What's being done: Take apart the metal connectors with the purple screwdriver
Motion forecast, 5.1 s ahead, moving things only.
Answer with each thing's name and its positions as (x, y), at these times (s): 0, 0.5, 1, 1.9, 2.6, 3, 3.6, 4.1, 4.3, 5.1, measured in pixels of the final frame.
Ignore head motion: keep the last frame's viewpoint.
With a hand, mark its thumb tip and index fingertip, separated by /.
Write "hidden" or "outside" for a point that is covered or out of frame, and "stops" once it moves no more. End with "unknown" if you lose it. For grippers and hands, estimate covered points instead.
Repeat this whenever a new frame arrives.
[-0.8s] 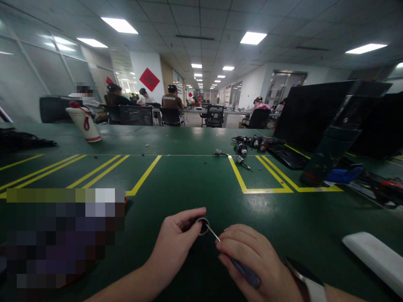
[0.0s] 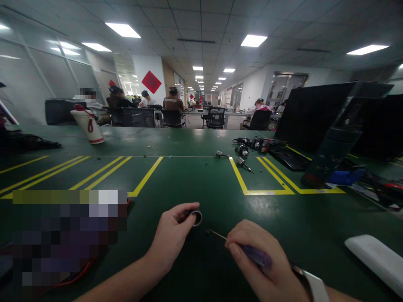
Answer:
purple screwdriver: (247, 251) (234, 237) (239, 224) (235, 240) (233, 258) (230, 232) (248, 186) (281, 177) (281, 175) (263, 168)
round metal connector: (196, 218) (195, 213) (198, 214) (200, 220) (199, 223) (206, 224) (245, 192) (251, 178) stops
left hand: (200, 214)/(201, 204) (196, 213)/(195, 199) (200, 217)/(200, 201) (203, 217)/(206, 207) (200, 220)/(207, 213) (205, 225)/(209, 209) (215, 230)/(212, 208) (207, 205)/(208, 192) (205, 181)/(204, 172) (215, 171)/(215, 167)
right hand: (233, 247)/(226, 251) (225, 235)/(221, 243) (230, 217)/(230, 231) (225, 244)/(215, 234) (223, 257)/(212, 253) (222, 247)/(212, 237) (249, 200)/(239, 193) (270, 178)/(271, 172) (272, 176)/(274, 172) (255, 172)/(255, 169)

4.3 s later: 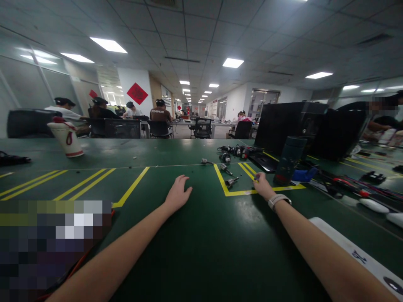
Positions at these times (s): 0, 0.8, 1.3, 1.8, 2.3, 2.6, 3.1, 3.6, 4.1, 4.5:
purple screwdriver: (257, 178) (242, 173) (227, 199) (237, 175) hidden hidden hidden hidden (230, 184) (198, 194)
round metal connector: (231, 181) (231, 181) (222, 197) (226, 181) (228, 171) (237, 174) (240, 181) (232, 185) (221, 190) (189, 223)
left hand: (191, 187)/(190, 179) (200, 178)/(200, 175) (211, 218)/(213, 203) (206, 234)/(208, 219) (205, 234)/(209, 221) (206, 235)/(210, 220) (205, 239)/(211, 223) (205, 239)/(212, 225) (198, 225)/(202, 209) (194, 226)/(198, 211)
right hand: (250, 180)/(251, 176) (236, 177)/(236, 174) (229, 205)/(221, 202) (230, 175)/(232, 172) (234, 176)/(236, 172) (244, 176)/(244, 173) (242, 178)/(242, 175) unknown

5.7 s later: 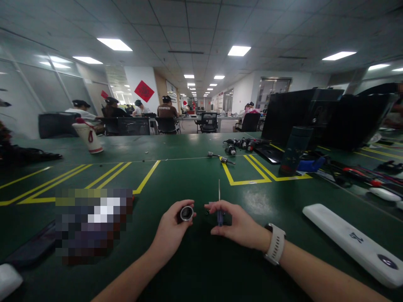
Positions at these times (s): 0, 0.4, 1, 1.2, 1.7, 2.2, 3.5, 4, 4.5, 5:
purple screwdriver: (220, 211) (237, 197) (235, 198) (228, 210) (233, 195) (224, 225) (220, 255) (217, 258) (228, 217) (236, 185)
round metal connector: (186, 213) (189, 210) (190, 211) (191, 211) (191, 212) (191, 213) (190, 220) (190, 220) (197, 222) (231, 178)
left hand: (192, 218)/(195, 203) (193, 215)/(191, 198) (194, 216)/(193, 202) (194, 219)/(195, 203) (195, 216)/(195, 203) (195, 218)/(196, 204) (195, 217)/(197, 210) (195, 217)/(196, 210) (200, 224)/(199, 205) (204, 227)/(199, 203)
right hand: (212, 231)/(209, 212) (231, 190)/(232, 202) (227, 195)/(228, 205) (220, 213)/(222, 217) (236, 184)/(232, 193) (216, 229)/(208, 226) (212, 256)/(201, 251) (209, 258)/(200, 253) (216, 239)/(204, 232) (233, 186)/(228, 185)

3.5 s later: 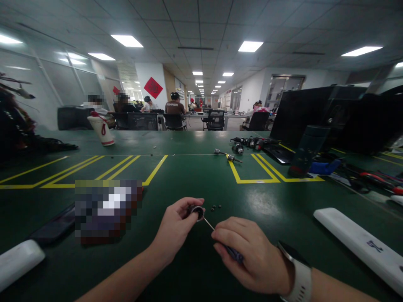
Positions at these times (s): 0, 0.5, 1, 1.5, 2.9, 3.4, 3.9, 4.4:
purple screwdriver: (228, 248) (225, 252) (236, 213) (243, 182) (210, 154) (212, 193) (244, 187) (240, 194)
round metal connector: (198, 213) (197, 213) (204, 215) (239, 175) hidden hidden hidden hidden
round metal connector: (218, 152) (218, 152) (218, 152) (218, 152) (203, 152) (192, 201) (196, 210) (200, 214)
left hand: (203, 210)/(204, 203) (203, 211)/(203, 204) (207, 217)/(207, 199) (211, 221)/(206, 198) unknown
right hand: (220, 249)/(210, 244) (217, 251)/(208, 245) (224, 233)/(213, 225) (240, 183)/(236, 182) (204, 158)/(205, 153) (195, 215)/(205, 199) (239, 181)/(234, 190) (233, 189)/(231, 199)

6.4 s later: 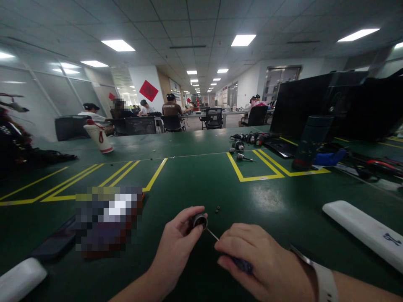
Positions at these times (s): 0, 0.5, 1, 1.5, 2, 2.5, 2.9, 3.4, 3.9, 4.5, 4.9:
purple screwdriver: (234, 258) (236, 251) (236, 254) (237, 258) (237, 257) (249, 211) (243, 208) (243, 207) (250, 208) (253, 210) (245, 249)
round metal connector: (200, 221) (199, 221) (199, 222) (199, 223) (198, 224) (197, 224) (197, 226) (197, 225) (201, 228) (204, 228) (204, 232)
left hand: (206, 225)/(206, 209) (205, 227)/(204, 209) (205, 225)/(204, 209) (204, 226)/(204, 209) (203, 225)/(204, 210) (201, 223)/(204, 210) (199, 224)/(205, 212) (201, 223)/(205, 212) (203, 227)/(208, 214) (206, 229)/(210, 215) (209, 229)/(211, 217)
right hand: (223, 264)/(213, 260) (232, 257)/(227, 260) (227, 256)/(225, 261) (229, 255)/(225, 263) (228, 256)/(225, 264) (237, 208)/(242, 214) (232, 205)/(236, 209) (232, 204)/(236, 208) (243, 210)/(245, 212) (238, 207)/(244, 210) (235, 248)/(238, 257)

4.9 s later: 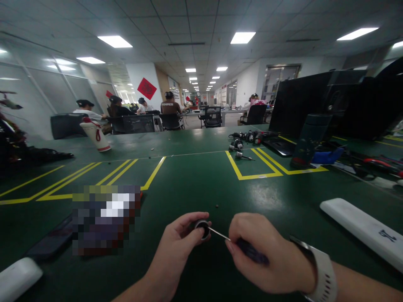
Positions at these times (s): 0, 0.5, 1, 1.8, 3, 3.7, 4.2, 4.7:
purple screwdriver: (243, 247) (241, 265) (239, 267) (253, 204) (246, 202) (241, 251) (238, 266) (238, 252)
right hand: (233, 246)/(235, 255) (234, 263)/(233, 275) (231, 261)/(229, 275) (239, 202)/(245, 207) (236, 202)/(242, 203) (231, 248)/(231, 258) (232, 259)/(229, 273) (233, 254)/(229, 259)

